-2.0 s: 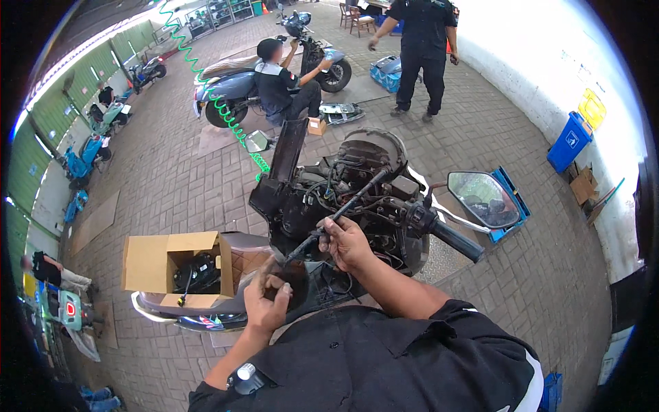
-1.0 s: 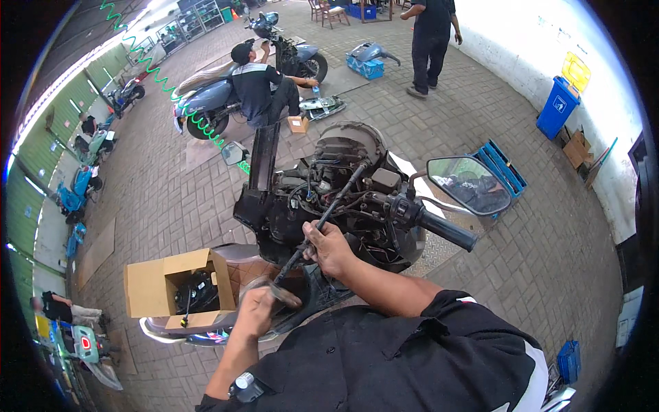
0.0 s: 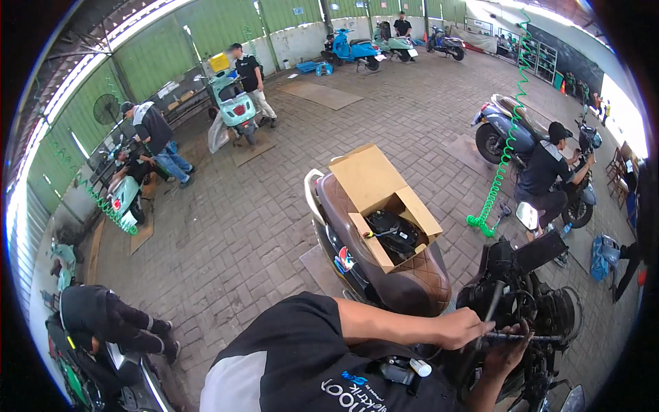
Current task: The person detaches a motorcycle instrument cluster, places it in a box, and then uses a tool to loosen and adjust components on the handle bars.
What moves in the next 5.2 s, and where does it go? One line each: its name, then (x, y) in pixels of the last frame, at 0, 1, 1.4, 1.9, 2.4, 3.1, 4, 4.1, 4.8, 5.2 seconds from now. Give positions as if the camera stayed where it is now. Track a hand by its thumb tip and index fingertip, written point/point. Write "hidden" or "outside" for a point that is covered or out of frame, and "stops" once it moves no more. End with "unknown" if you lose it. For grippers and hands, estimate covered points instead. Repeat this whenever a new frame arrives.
black T-handle socket wrench: (517, 337) (509, 331) (501, 333) (502, 329) (512, 324) (515, 322) (487, 310) (484, 313) (483, 313) (477, 309)
left hand: (488, 336)/(473, 343) (476, 337)/(470, 354) (444, 336)/(451, 326) (456, 331)/(477, 320) (442, 311)/(437, 308) (465, 313)/(448, 325) (545, 330)/(552, 325) (545, 329)/(551, 324) (549, 329)/(555, 320) (550, 332)/(556, 322)
right hand: (530, 332)/(522, 323) (526, 332)/(515, 322) (517, 327)/(509, 327) (512, 317)/(500, 321) (509, 319)/(502, 320) (506, 317)/(499, 311) (495, 299)/(485, 303) (495, 300)/(487, 301) (495, 300)/(489, 294) (488, 296)/(479, 293)

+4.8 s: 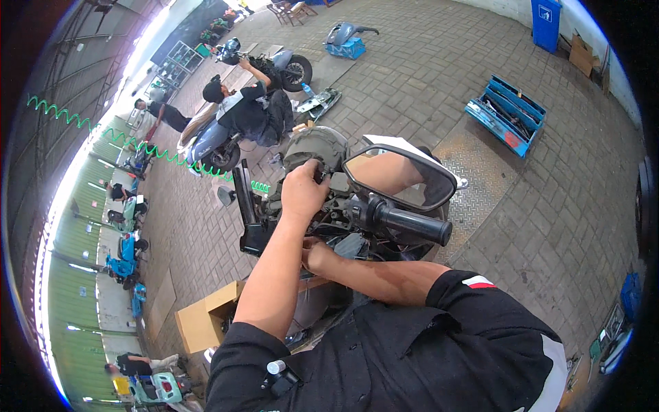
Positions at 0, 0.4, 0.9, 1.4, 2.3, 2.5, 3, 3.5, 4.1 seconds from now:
black T-handle socket wrench: (303, 257) (306, 257) (309, 261) (310, 269) (322, 256) (327, 263) (397, 280) (469, 260) (480, 239)
left hand: (326, 177)/(316, 171) (328, 177)/(318, 169) (325, 178)/(315, 176) (322, 174)/(314, 182) (328, 178)/(315, 183) (323, 173)/(316, 185) (326, 172)/(321, 183) stops
right hand: (289, 247)/(285, 251) (289, 250)/(293, 251) (293, 255)/(293, 251) (297, 257)/(308, 257) (316, 262)/(328, 253) (323, 266)/(334, 258) (401, 287)/(407, 280) (480, 270)/(480, 269) (487, 253)/(489, 252)

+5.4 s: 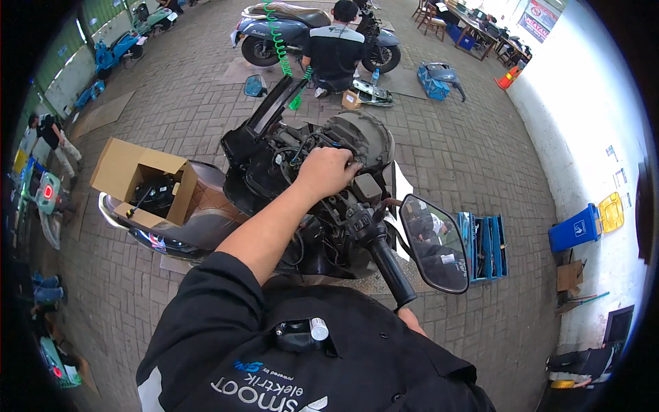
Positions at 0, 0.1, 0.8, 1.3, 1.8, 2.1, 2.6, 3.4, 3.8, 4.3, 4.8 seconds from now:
black T-handle socket wrench: (397, 309) (396, 310) (399, 312) (404, 317) (404, 318) (408, 318) (404, 303) (375, 314) (359, 322) (355, 323) (338, 334)
small metal bolt: hidden (350, 162) (349, 164) (348, 163) (347, 162) (299, 155) (249, 229) (223, 233) (230, 237) (219, 226) (213, 217)
left hand: (358, 168)/(344, 165) (357, 168)/(344, 163) (353, 169)/(351, 153) (351, 169)/(349, 152) (350, 169)/(345, 155) (305, 158)/(298, 152) (249, 232)/(246, 217) (233, 235)/(229, 232) (233, 240)/(237, 235) (220, 229)/(223, 224) (216, 217)/(218, 211)
right hand: (390, 318)/(394, 318) (387, 318)/(392, 318) (386, 320)/(391, 322) (390, 322)/(394, 326) (388, 324)/(393, 327) (391, 322)/(395, 324) (391, 308)/(398, 309) (353, 319)/(359, 322) (337, 324)/(347, 329) (335, 326)/(345, 329) (326, 335)/(334, 337)

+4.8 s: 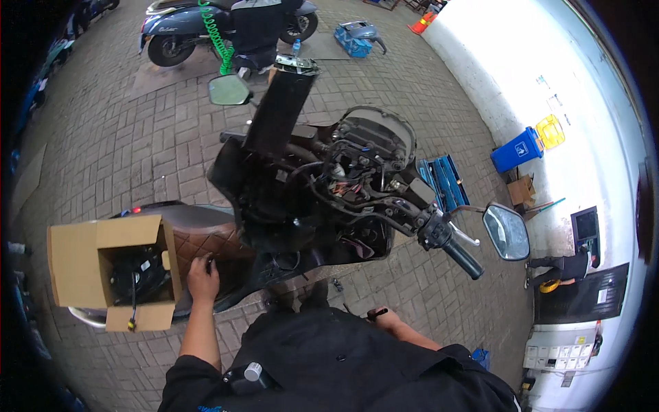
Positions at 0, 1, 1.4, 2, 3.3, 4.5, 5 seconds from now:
black T-handle socket wrench: (373, 314) (374, 309) (377, 303) (375, 320) (317, 281) (287, 184) (287, 186)
small metal bolt: (209, 264) (186, 248) (202, 253) (268, 294) hidden hidden hidden
left hand: (212, 263)/(210, 254) (191, 246)/(183, 241) (209, 250)/(202, 244) (271, 298)/(267, 290) (266, 326)/(211, 314) (251, 236)/(246, 234) (252, 237)/(247, 237)
right hand: (364, 320)/(370, 318) (374, 312)/(379, 312) (376, 306)/(380, 304) (375, 324)/(381, 322) (305, 292)/(305, 294) (291, 160)/(285, 178) (293, 164)/(286, 177)

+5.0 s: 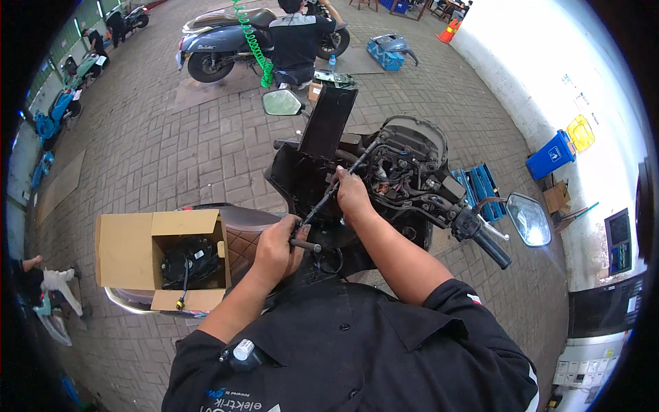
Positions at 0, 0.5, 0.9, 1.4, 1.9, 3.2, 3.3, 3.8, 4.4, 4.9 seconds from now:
black T-handle socket wrench: (336, 185) (337, 182) (336, 183) (338, 180) (345, 179) (347, 186) (344, 190) (328, 198) (328, 185) (329, 186)
left hand: (305, 226)/(300, 226) (303, 227)/(299, 221) (306, 229)/(299, 221) (304, 217)/(299, 212) (321, 219)/(322, 191) (324, 204)/(322, 232) (289, 185)/(298, 214) (273, 192)/(276, 176) (288, 198)/(291, 189) (299, 211)/(290, 200)
right hand: (339, 167)/(333, 180) (340, 166)/(331, 177) (340, 166)/(331, 178) (344, 159)/(332, 171) (297, 243)/(285, 223) (298, 252)/(292, 259) (296, 246)/(297, 263) (297, 243)/(299, 262) (298, 227)/(290, 248) (305, 227)/(309, 260)

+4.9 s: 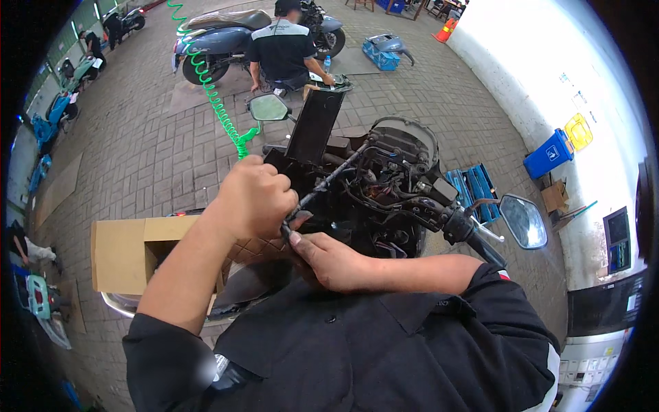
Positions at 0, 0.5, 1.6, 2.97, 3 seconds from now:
black T-handle socket wrench: (314, 192) (310, 188) (315, 177) (289, 217) (285, 220)
left hand: (283, 217)/(274, 207) (268, 211)/(264, 203) (283, 189)/(280, 181) (262, 256)/(249, 254) (257, 257)/(243, 257)
right hand: (289, 233)/(295, 267) (276, 232)/(279, 263) (284, 224)/(270, 246) (299, 271)/(307, 281) (308, 268)/(312, 278)

